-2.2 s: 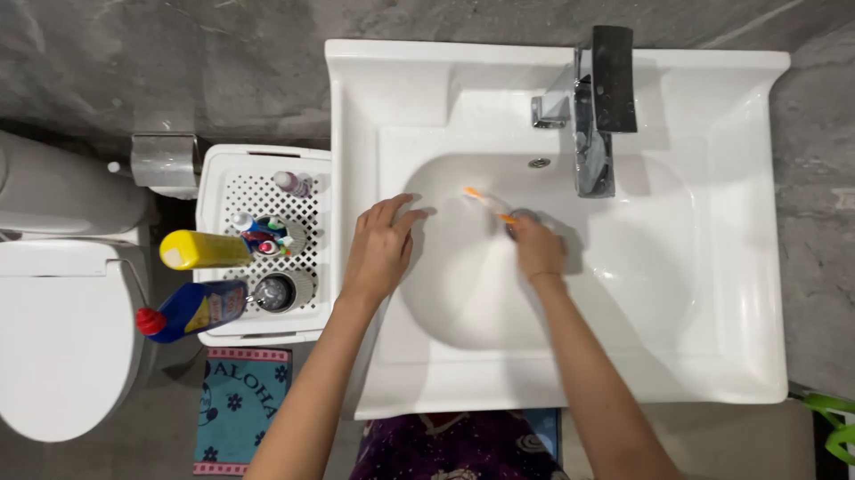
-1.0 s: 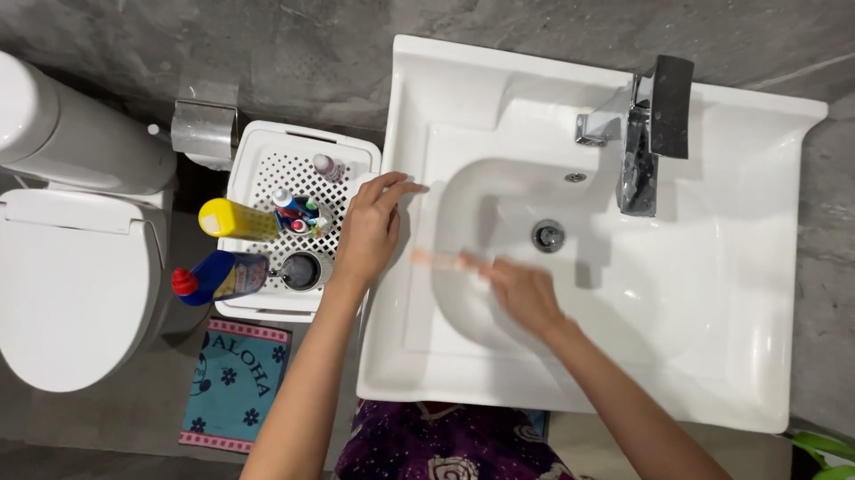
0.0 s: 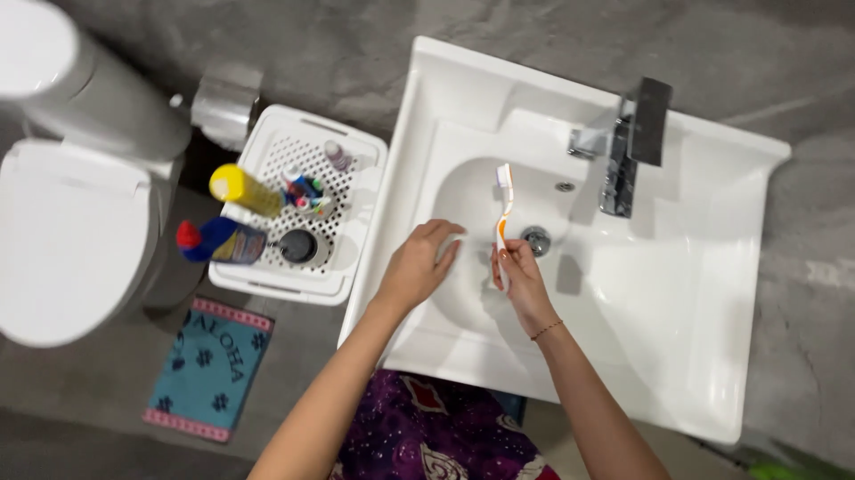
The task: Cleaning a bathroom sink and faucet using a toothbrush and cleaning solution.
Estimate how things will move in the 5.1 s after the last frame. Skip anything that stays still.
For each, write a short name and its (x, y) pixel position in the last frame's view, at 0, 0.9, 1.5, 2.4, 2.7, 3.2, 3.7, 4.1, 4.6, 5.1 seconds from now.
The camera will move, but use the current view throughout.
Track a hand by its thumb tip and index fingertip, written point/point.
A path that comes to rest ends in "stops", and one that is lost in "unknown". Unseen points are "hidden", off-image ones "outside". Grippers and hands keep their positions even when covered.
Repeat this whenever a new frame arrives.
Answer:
orange and white toothbrush: (502, 227) (261, 265) (259, 259) (477, 284) (613, 335) (644, 358) (645, 358) (647, 362) (650, 357) (597, 313)
ribbed soap dispenser with black pump: (302, 245) (302, 245) (304, 237) (513, 317) (676, 390) (717, 408) (719, 404) (710, 407) (714, 407) (658, 369)
left hand: (455, 246)/(461, 233) (259, 279)/(256, 276) (257, 270)/(259, 271) (458, 295)/(464, 299) (603, 346)/(601, 352) (645, 369)/(639, 363) (648, 368)/(640, 362) (648, 372)/(642, 368) (646, 369)/(643, 370) (592, 324)/(589, 312)
right hand: (505, 248)/(498, 248) (324, 263)/(352, 235) (305, 253)/(323, 221) (478, 314)/(553, 298) (641, 370)/(712, 367) (682, 381)/(737, 381) (686, 379)/(744, 374) (685, 378)/(734, 379) (689, 379)/(742, 384) (634, 359)/(704, 363)

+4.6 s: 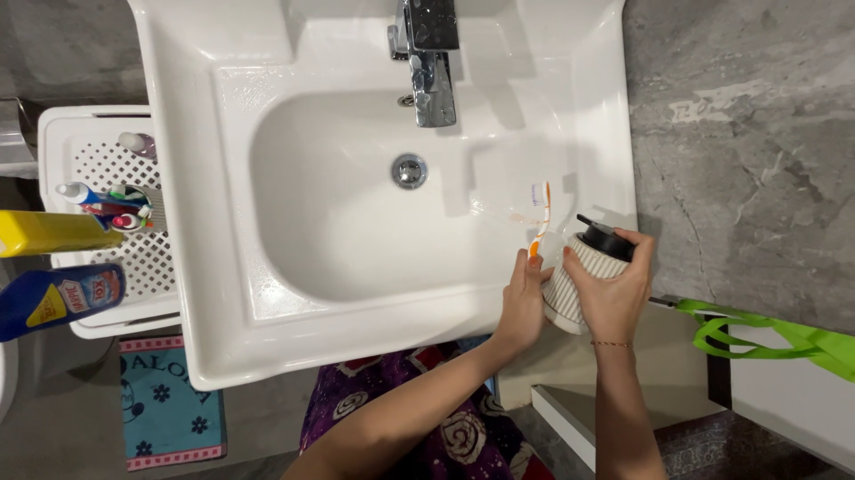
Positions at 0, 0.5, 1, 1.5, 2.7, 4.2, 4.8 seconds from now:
orange and white toothbrush: (536, 243) (455, 226) (178, 273) (19, 326) (90, 304) (292, 176) (278, 125)
ribbed soap dispenser with black pump: (588, 277) (517, 264) (242, 279) (35, 316) (107, 269) stops
left hand: (532, 259)/(538, 257) (446, 243)/(454, 226) (164, 296)/(208, 281) (10, 345)/(49, 330) (70, 323)/(99, 305) (302, 179)/(322, 196) (288, 129)/(311, 150)
right hand: (566, 254)/(618, 236) (501, 260)/(566, 235) (232, 297)/(285, 231) (41, 334)/(66, 276) (134, 335)/(135, 297) (437, 72)/(433, 70) (454, 162)/(445, 170)

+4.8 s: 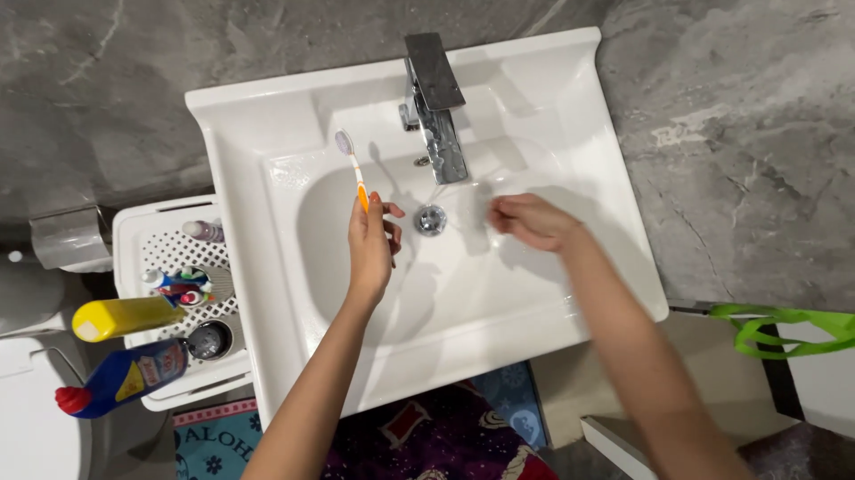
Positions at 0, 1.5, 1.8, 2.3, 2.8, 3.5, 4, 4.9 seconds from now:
orange and white toothbrush: (362, 192) (569, 234) (572, 268) (602, 270) (601, 275) (541, 288) (544, 257) (569, 192)
left hand: (372, 194)/(388, 209) (477, 257)/(466, 248) (460, 266)/(459, 255) (460, 260)/(463, 251) (461, 257)/(465, 249) (442, 258)/(447, 246) (424, 260)/(428, 250) (437, 248)/(442, 237)
right hand: (501, 204)/(493, 212) (576, 255)/(567, 237) (593, 278)/(572, 268) (621, 286)/(607, 274) (616, 288)/(607, 275) (552, 297)/(540, 289) (549, 265)/(550, 270) (594, 200)/(573, 187)

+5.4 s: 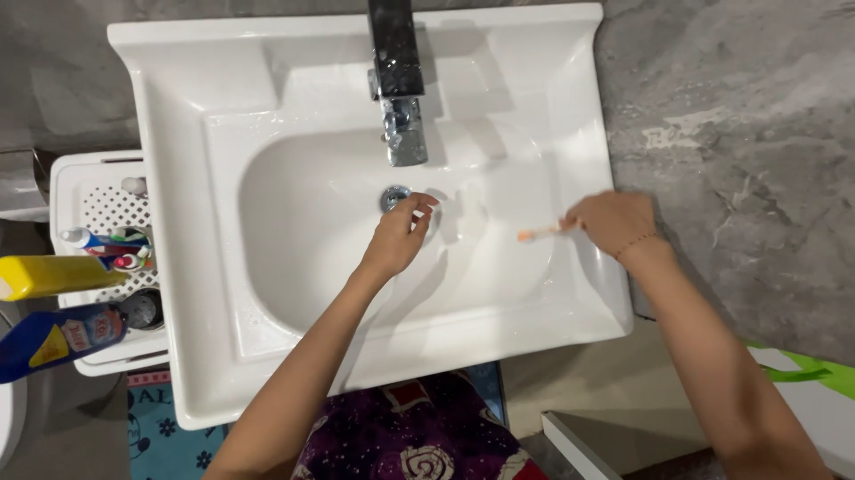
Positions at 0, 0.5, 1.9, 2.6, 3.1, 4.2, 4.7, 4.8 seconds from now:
orange and white toothbrush: (562, 228) (562, 186) (510, 162) (475, 251) (466, 233) (555, 156) (569, 204) (563, 161)
left hand: (427, 217)/(433, 202) (447, 201)/(455, 188) (414, 200)/(422, 186) (410, 195)/(418, 181) (405, 199)/(412, 186) (421, 199)/(428, 186) (425, 193)/(434, 180) (426, 192)/(433, 179)
right hand: (584, 223)/(567, 227) (578, 178)/(570, 180) (527, 163)/(510, 159) (497, 230)/(486, 233) (483, 231)/(466, 218) (570, 166)/(559, 167) (588, 186)/(572, 191) (586, 167)/(571, 169)

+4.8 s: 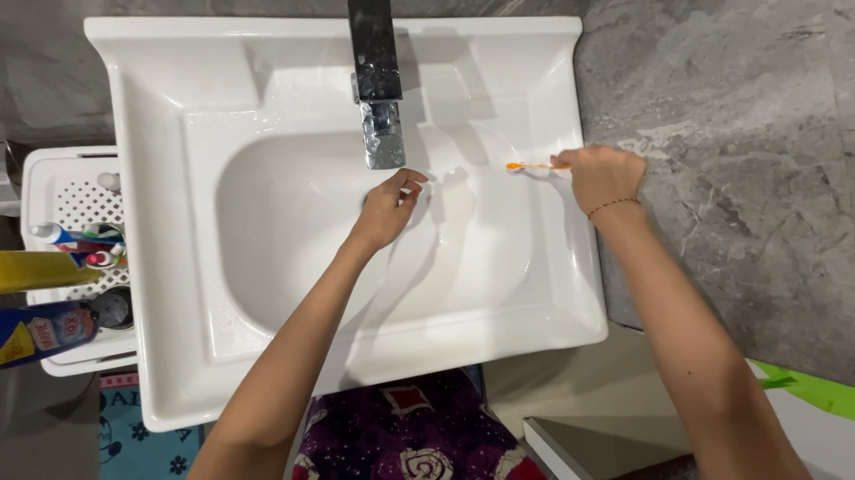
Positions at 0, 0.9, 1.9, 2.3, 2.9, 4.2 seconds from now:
orange and white toothbrush: (553, 165) (543, 152) (551, 135) (552, 152) (557, 174) (535, 208)
left hand: (414, 194)/(422, 181) (453, 184)/(466, 162) (477, 169)/(492, 147) (481, 170)/(496, 149) (477, 180)/(492, 160) (486, 199)/(504, 180)
right hand: (575, 172)/(561, 173) (531, 183)/(531, 158) (564, 175)/(567, 129) (559, 198)/(565, 152) (562, 217)/(565, 169) (549, 257)/(549, 208)

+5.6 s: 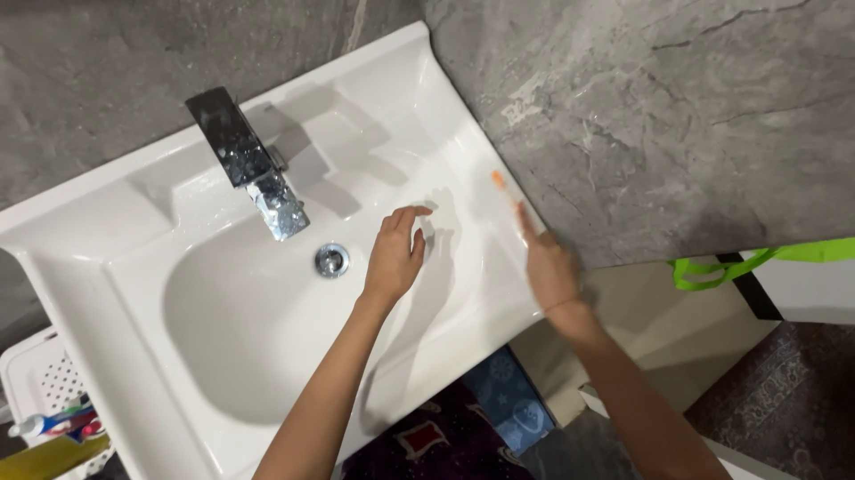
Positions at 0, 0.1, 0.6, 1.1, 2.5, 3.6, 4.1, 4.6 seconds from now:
orange and white toothbrush: (517, 205) (527, 198) (521, 204) (517, 246) (542, 246) (521, 325) (559, 315) (581, 289)
left hand: (419, 233)/(426, 209) (419, 233)/(428, 211) (422, 238)/(431, 216) (433, 241)/(443, 219) (440, 252)/(452, 232) (450, 284)/(465, 269) (452, 288)/(469, 277) (450, 291)/(468, 279)
right hand: (536, 246)/(523, 204) (538, 247)/(530, 203) (535, 250)/(528, 209) (552, 280)/(525, 238) (572, 286)/(543, 252) (572, 347)/(534, 313) (582, 339)/(553, 309) (604, 318)/(571, 293)

